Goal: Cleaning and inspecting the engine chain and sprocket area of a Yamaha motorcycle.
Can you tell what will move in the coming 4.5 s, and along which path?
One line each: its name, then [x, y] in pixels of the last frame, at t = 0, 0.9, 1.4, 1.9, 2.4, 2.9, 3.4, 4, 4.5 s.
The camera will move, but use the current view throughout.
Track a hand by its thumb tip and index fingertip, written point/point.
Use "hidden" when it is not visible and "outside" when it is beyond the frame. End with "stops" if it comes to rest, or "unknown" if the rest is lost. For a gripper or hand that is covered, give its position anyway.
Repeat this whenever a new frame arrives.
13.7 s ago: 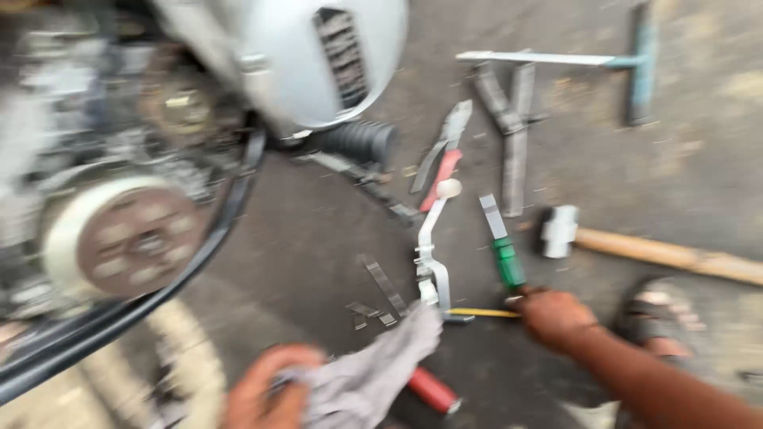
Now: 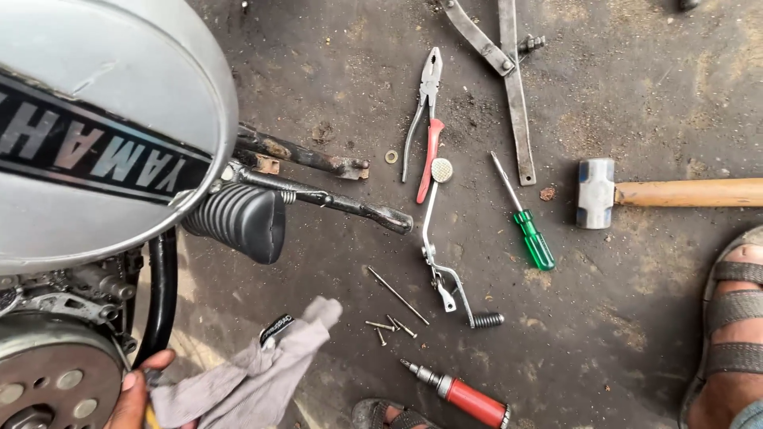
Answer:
long screwdriver with yellow shaft and green handle: [150, 415] [317, 407] [194, 364] [139, 351] [158, 307] [143, 296] [112, 334] [139, 412] [143, 401]
grey cloth rag: [248, 379] [244, 344] outside outside outside outside outside outside outside
left hand: [136, 375]/[165, 360] [170, 333]/[176, 327] outside outside outside outside outside outside outside

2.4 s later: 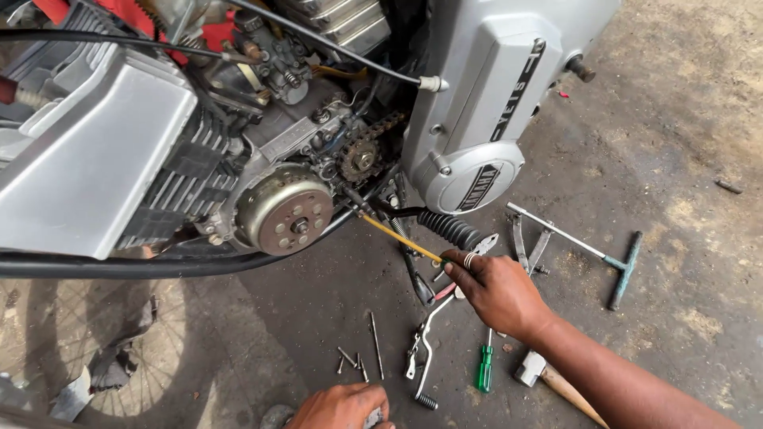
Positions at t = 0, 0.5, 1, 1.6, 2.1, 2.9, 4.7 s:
long screwdriver with yellow shaft and green handle: [420, 249] [428, 241] [420, 247] [391, 284] [399, 280] [424, 275] [365, 271]
grey cloth rag: [374, 418] [381, 415] [389, 420] outside outside outside hidden
left hand: [391, 425]/[376, 415] [395, 417]/[382, 413] outside/[390, 419] outside outside outside/[397, 423] [327, 317]/[329, 305]
right hand: [447, 269]/[444, 257] [455, 255]/[454, 247] [447, 260]/[447, 254] [410, 310]/[415, 303] [420, 303]/[431, 306] [444, 293]/[449, 284] [364, 287]/[355, 298]

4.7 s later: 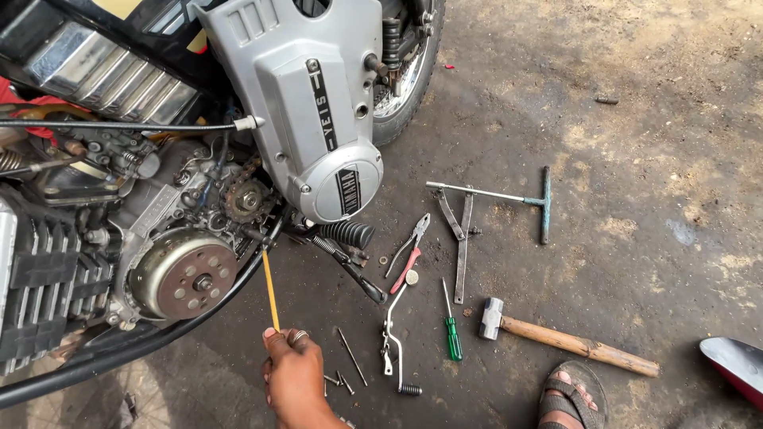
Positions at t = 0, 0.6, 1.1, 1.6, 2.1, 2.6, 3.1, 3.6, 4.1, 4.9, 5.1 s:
long screwdriver with yellow shaft and green handle: [273, 310] [289, 298] [295, 296] [308, 289] [313, 285] [310, 288] [303, 283] [303, 291] [303, 293] [298, 296] [295, 294]
right hand: [275, 326]/[271, 340] [293, 327]/[290, 338] [305, 314]/[307, 316] [316, 311]/[318, 311] [324, 299]/[337, 298] [318, 307]/[331, 301] [316, 310]/[320, 288] [319, 314]/[319, 295] [314, 316]/[316, 304] [318, 308]/[320, 297] [315, 304]/[318, 295]

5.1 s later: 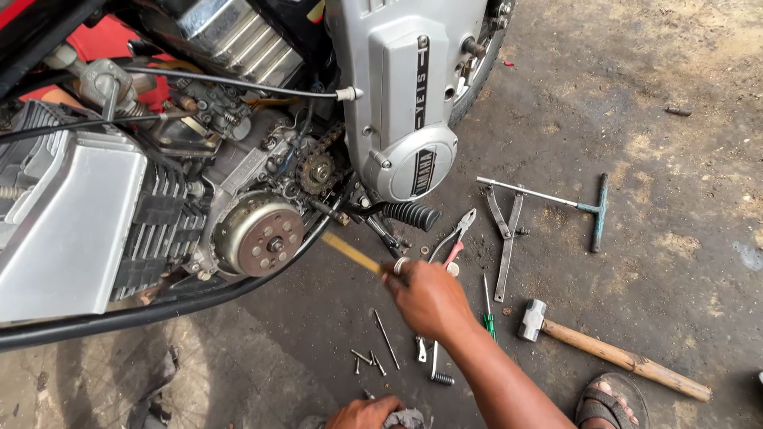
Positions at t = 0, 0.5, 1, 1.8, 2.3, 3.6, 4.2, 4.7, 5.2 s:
long screwdriver with yellow shaft and green handle: [368, 263] [375, 249] [364, 269] [376, 257] [378, 249] [371, 258] [377, 255] [384, 250] [372, 260]
right hand: [388, 275]/[388, 268] [388, 274]/[386, 268] [386, 270]/[391, 273] [392, 272]/[394, 265] [386, 273]/[391, 283] [386, 281]/[387, 284] [386, 269]/[391, 270] [390, 278]/[400, 281] [382, 283]/[390, 289]

